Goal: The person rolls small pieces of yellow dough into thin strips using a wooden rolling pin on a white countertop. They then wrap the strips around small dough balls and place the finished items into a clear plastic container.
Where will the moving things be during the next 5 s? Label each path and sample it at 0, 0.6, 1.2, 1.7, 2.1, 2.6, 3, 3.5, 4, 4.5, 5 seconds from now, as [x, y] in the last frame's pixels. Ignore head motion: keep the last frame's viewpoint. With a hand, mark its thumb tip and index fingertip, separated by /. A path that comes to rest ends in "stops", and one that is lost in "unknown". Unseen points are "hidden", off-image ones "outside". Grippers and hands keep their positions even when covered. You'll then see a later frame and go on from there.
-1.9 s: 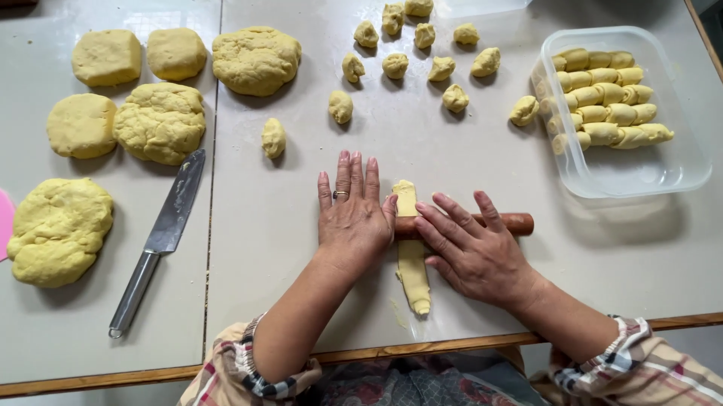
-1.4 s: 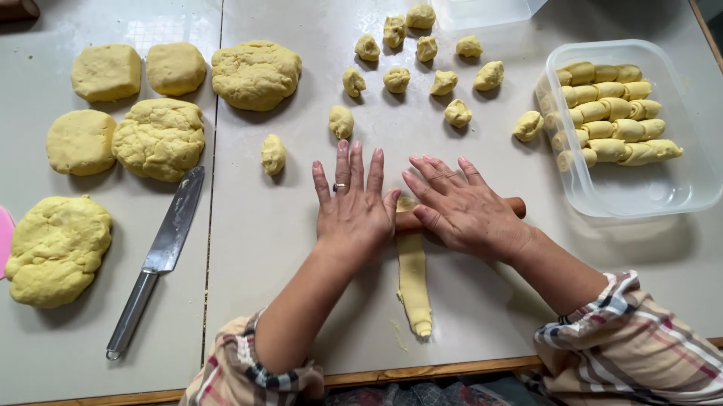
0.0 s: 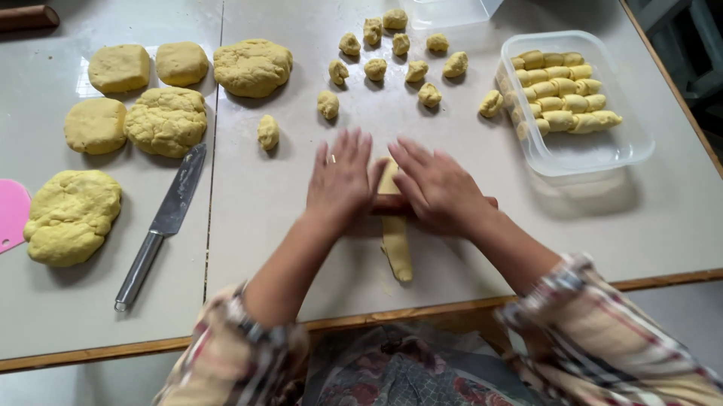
wooden rolling pin: [409, 205] [418, 240] [419, 255] [415, 284] [420, 255] [421, 280] [418, 250] [423, 280] [428, 275] [420, 244] [423, 265]
yellow dough strip: [394, 220] [391, 219] [392, 222] [389, 225] [391, 236] [391, 221] stops
left hand: [386, 165]/[368, 136] [387, 235]/[368, 206] [389, 244]/[369, 213] [397, 288]/[380, 241] [381, 265]/[366, 208] [403, 281]/[386, 230] [387, 203]/[364, 166] [408, 293]/[389, 237] [373, 348]/[309, 295] [402, 281]/[367, 225] [385, 288]/[374, 242]
right hand: [396, 180]/[390, 145] [397, 238]/[388, 200] [398, 248]/[391, 206] [389, 306]/[390, 259] [430, 273]/[412, 237] [401, 317]/[393, 256] [387, 234]/[380, 201] [423, 296]/[418, 260] [448, 286]/[455, 261] [427, 253]/[416, 225] [429, 283]/[427, 240]

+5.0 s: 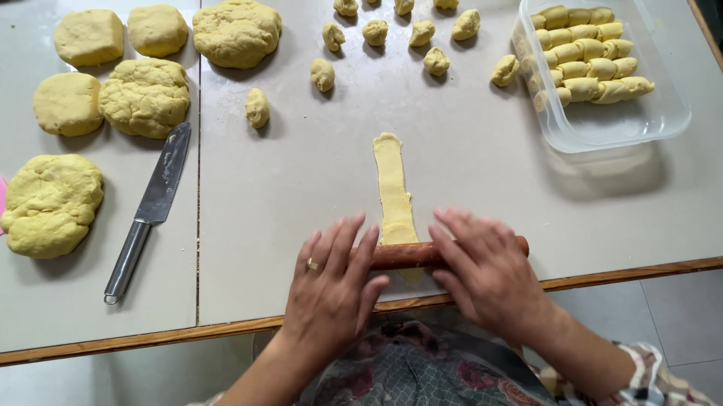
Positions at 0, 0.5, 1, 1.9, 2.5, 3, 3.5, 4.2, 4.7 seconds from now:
wooden rolling pin: [427, 254] [420, 213] [413, 241] [407, 289] [482, 138] [491, 126] stops
left hand: [386, 279]/[374, 230] [384, 214]/[373, 177] [394, 244]/[380, 192] [406, 316]/[388, 254] [365, 162]/[352, 124] [382, 164]/[377, 139] [384, 164]/[381, 138] [385, 162]/[385, 152] [382, 168]/[381, 141]
right hand: [434, 272]/[432, 226] [432, 225]/[415, 197] [409, 280]/[412, 227] [443, 316]/[421, 286] [497, 164]/[506, 130] [408, 152]/[391, 112] [412, 150]/[401, 96] [411, 163]/[390, 115] [416, 159]/[397, 114]

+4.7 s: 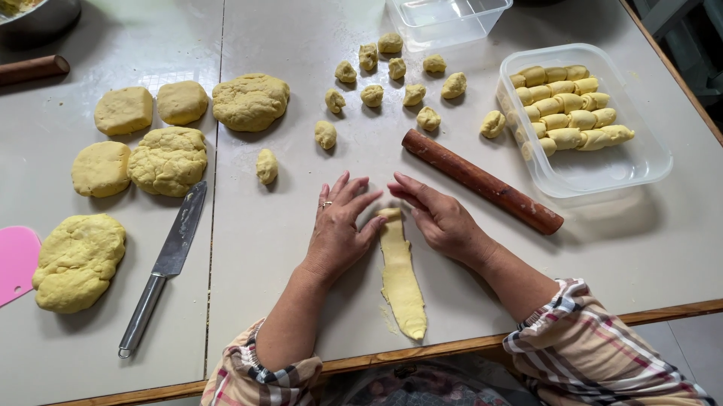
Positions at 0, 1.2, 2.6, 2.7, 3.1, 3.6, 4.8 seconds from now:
yellow dough strip: [399, 271] [400, 277] [403, 287] [403, 287] [406, 289] [407, 295] [408, 303]
left hand: [384, 219]/[382, 194] [384, 228]/[389, 218] [401, 260]/[387, 236] [392, 249]/[387, 239] [402, 269]/[391, 248] [396, 274]/[394, 260] [408, 304]/[400, 283]
right hand: [415, 211]/[395, 172] [414, 227]/[391, 194] [415, 244]/[395, 207] [415, 243]/[394, 209] [415, 251]/[393, 220] [422, 271]/[399, 227] [411, 314]/[404, 277]

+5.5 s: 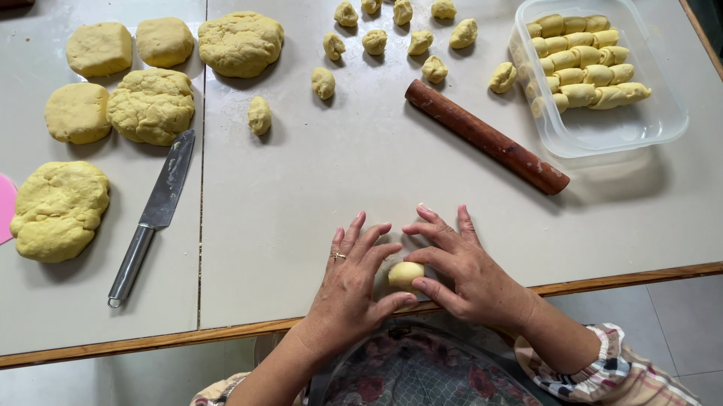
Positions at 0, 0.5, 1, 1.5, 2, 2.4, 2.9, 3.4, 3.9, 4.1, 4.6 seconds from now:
yellow dough strip: [406, 275] [409, 298] [453, 251] [450, 262] [434, 269] [437, 261] [438, 255] [446, 254] [454, 238] [517, 205] [566, 118]
left hand: [416, 299]/[400, 250] [418, 333]/[397, 259] [394, 331]/[398, 242] [408, 325]/[403, 266] [427, 326]/[416, 252] [420, 299]/[395, 232] [427, 297]/[420, 237] [432, 276]/[424, 221] [456, 249]/[447, 218] [464, 249]/[435, 193] [422, 234]/[395, 189]
right hand: [416, 283]/[407, 266] [424, 311]/[408, 287] [454, 270]/[450, 248] [451, 279]/[443, 255] [434, 287]/[425, 259] [436, 279]/[430, 257] [440, 272]/[429, 249] [449, 268]/[431, 257] [465, 252]/[470, 218] [506, 226]/[519, 188] [568, 132]/[566, 116]

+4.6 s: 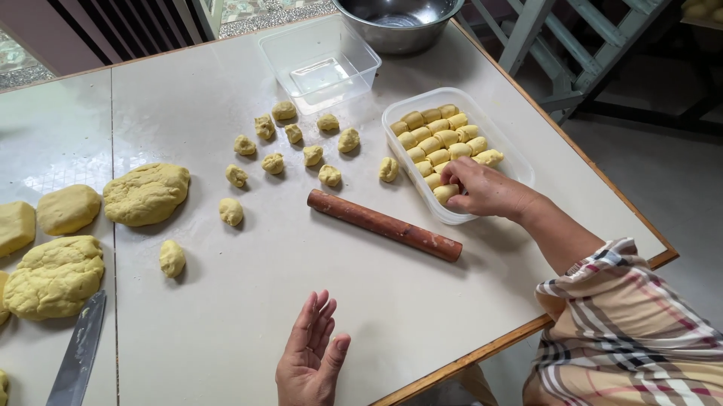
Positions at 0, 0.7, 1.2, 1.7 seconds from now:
wooden rolling pin: [384, 226] [384, 226] [398, 227] [402, 250]
small oval yellow dough piece: [172, 258] [172, 258] [204, 265] [305, 303]
left hand: [344, 338]/[313, 297] [270, 317]/[254, 296] [210, 261]/[198, 245] [316, 305]/[287, 280]
right hand: [453, 202]/[448, 189] [445, 182]/[437, 159] [396, 241]/[386, 212] [398, 265]/[386, 227]

